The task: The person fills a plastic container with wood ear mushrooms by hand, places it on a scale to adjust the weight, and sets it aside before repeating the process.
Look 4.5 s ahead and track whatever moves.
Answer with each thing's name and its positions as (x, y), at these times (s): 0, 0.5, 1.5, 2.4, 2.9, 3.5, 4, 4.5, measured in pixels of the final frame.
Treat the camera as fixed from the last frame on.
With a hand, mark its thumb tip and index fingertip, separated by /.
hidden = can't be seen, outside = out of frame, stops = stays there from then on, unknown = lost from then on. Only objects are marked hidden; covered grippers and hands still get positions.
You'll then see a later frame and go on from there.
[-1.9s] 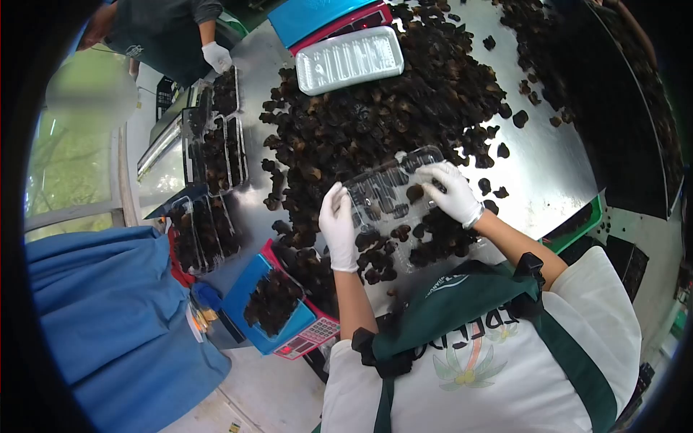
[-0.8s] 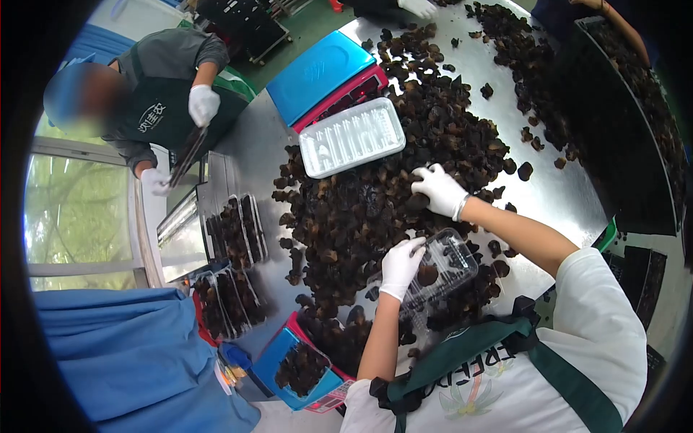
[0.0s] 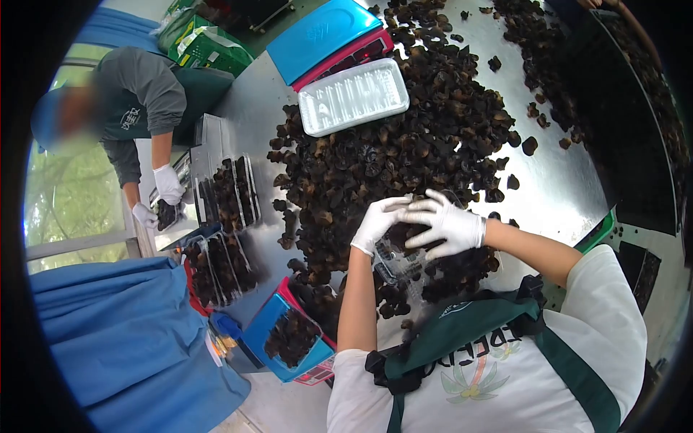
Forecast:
clear plastic tray of mushrooms: (417, 240) (419, 242) (417, 236) (430, 232) (437, 232) (440, 243) stops
clear plastic tray of mushrooms: (353, 96) (353, 96) (353, 96) (353, 96) (353, 96) (354, 95) (418, 205) (424, 209)
handful of wood ear mushrooms: hidden (410, 180) (415, 237) hidden hidden hidden hidden hidden
left hand: (404, 208)/(410, 199) (354, 254)/(355, 247) (376, 272)/(372, 263) (386, 267)/(382, 259) (357, 126)/(350, 117) (351, 115)/(349, 115) (423, 238)/(418, 235) (434, 244)/(429, 238)
right hand: (431, 257)/(413, 246) (411, 179)/(403, 174) (467, 227)/(466, 219) (483, 222)/(478, 213) (503, 207)/(504, 190) (506, 206)/(506, 190) (507, 196)/(506, 181) (446, 106)/(467, 72)

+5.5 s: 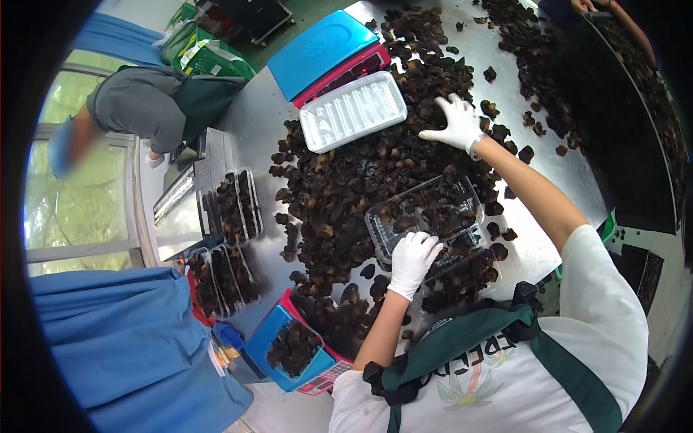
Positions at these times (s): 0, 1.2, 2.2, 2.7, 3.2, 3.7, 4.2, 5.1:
clear plastic tray of mushrooms: (293, 349) (293, 349) (293, 349) (293, 349) (293, 349) (293, 349) (293, 349) (264, 286)
handful of wood ear mushrooms: (444, 123) (423, 220) hidden hidden hidden hidden hidden hidden
left hand: (440, 247)/(436, 242) (435, 286)/(430, 273) (402, 351)/(402, 344) (299, 317)/(301, 336) (355, 293)/(341, 306) (426, 358)/(421, 365) (358, 373)/(363, 370) (261, 322)/(254, 313)
right hand: (425, 136)/(441, 98) (481, 211)/(475, 209) (401, 215)/(401, 212) (422, 250)/(440, 257) (388, 332)/(417, 333) (390, 336)/(400, 339) (363, 340)/(357, 334) (277, 249)/(274, 244)

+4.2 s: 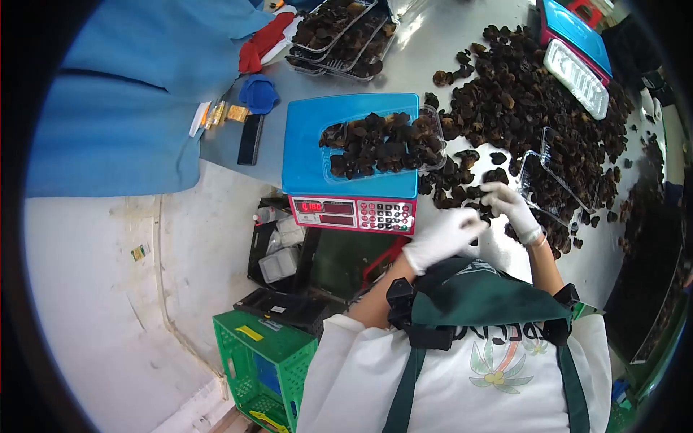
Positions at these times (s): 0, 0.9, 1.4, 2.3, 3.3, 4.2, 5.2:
clear plastic tray of mushrooms: (382, 144) (442, 70) (442, 24) (435, 19) stops
clear plastic tray of mushrooms: (570, 168) (570, 168) (569, 171) (567, 177) (553, 154) (392, 147) (392, 147)
left hand: (480, 225)/(476, 227) (392, 88)/(385, 76) (416, 38)/(407, 37) (543, 151)/(541, 146) (495, 139)/(492, 145) (270, 191)/(275, 192) (287, 188)/(293, 187)
right hand: (491, 200)/(483, 191) (494, 66)/(486, 61) (474, 11)/(470, 9) (595, 201)/(596, 193) (593, 179)/(591, 169) (488, 178)/(480, 172) (473, 189)/(474, 182)

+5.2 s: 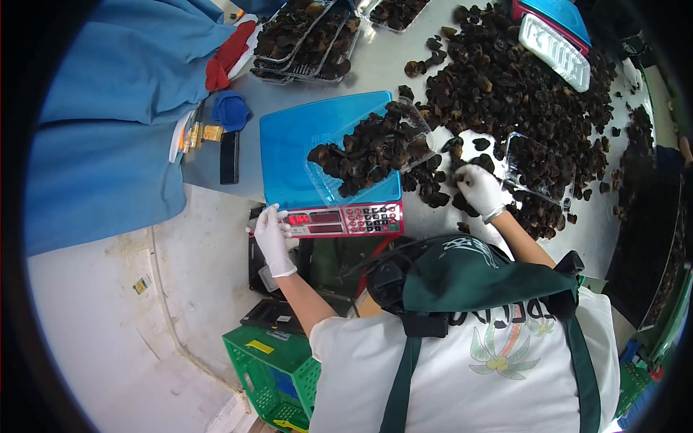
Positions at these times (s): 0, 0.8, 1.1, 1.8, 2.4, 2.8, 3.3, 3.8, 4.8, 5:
clear plastic tray of mushrooms: (538, 169) (538, 169) (538, 169) (538, 169) (538, 169) (538, 169) (538, 169) (542, 171) (372, 154) (362, 158)
clear plastic tray of mushrooms: (370, 152) (370, 152) (370, 152) (402, 91) outside stops
left hand: (271, 207)/(276, 204) (259, 211)/(264, 207) (258, 205)/(263, 202) (342, 118)/(340, 116) (373, 19)/(372, 19) (391, 30)/(381, 27) (496, 156)/(495, 149) (506, 163)/(503, 157) (324, 196)/(323, 192) (286, 211)/(289, 208)
right hand: (458, 181)/(458, 174) (449, 151)/(445, 141) (447, 158)/(444, 146) (458, 77)/(450, 66) outside (484, 24)/(481, 20) (571, 203)/(572, 198) (573, 195)/(575, 188) (438, 147)/(432, 131) (438, 149)/(433, 134)

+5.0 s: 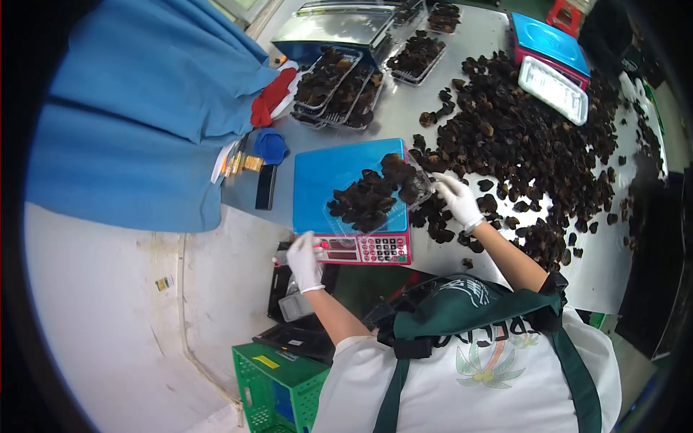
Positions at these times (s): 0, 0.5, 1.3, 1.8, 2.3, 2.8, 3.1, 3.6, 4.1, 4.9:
dark wood ear mushroom piece: hidden (489, 209) (456, 186) (421, 162) hidden hidden hidden hidden hidden hidden
dark wood ear mushroom piece: hidden hidden hidden hidden hidden (454, 216) (434, 190) (394, 170) hidden hidden
left hand: (309, 233)/(312, 231) (266, 239)/(269, 230) (279, 218)/(282, 210) (275, 238)/(277, 230) (270, 231)/(272, 222) (277, 227)/(280, 218) (283, 225)/(284, 218) (283, 232)/(285, 225) (274, 232)/(274, 224) (297, 212)/(297, 207)
right hand: (439, 186)/(436, 174) (486, 207)/(485, 204) (449, 190)/(450, 182) (445, 183)/(431, 166) (496, 208)/(490, 202) (461, 223)/(456, 205) (433, 199)/(432, 179) (402, 168)/(390, 149) (440, 178)/(434, 167) (399, 195)/(395, 186)

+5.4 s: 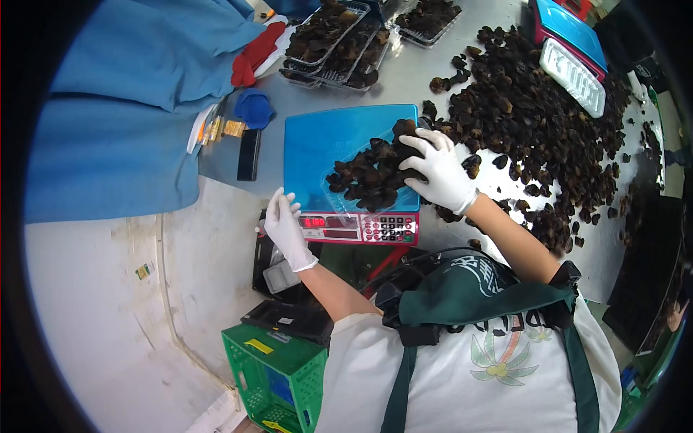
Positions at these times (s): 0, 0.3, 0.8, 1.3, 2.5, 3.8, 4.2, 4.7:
clear plastic tray of mushrooms: (382, 170) (382, 170) (382, 170) (386, 168) (434, 6) (487, 17) stops
dark wood ear mushroom piece: (413, 158) (448, 163) (483, 158) (494, 159) hidden hidden hidden hidden
small bunch of wood ear mushrooms: hidden hidden hidden hidden hidden hidden (560, 179) (567, 218)
left hand: (281, 197)/(281, 189) (275, 204)/(275, 196) (271, 206)/(270, 197) (310, 195)/(307, 186) (396, 22)/(395, 21) (518, 210)/(511, 207) (505, 200)/(497, 200) (504, 202)/(498, 201)
right hand: (415, 178)/(411, 165) (437, 169)/(436, 157) (487, 164)/(488, 160) (451, 169)/(447, 158) outside/(463, 1) (562, 250)/(567, 245) (559, 186)/(565, 172) (573, 221)/(571, 216)

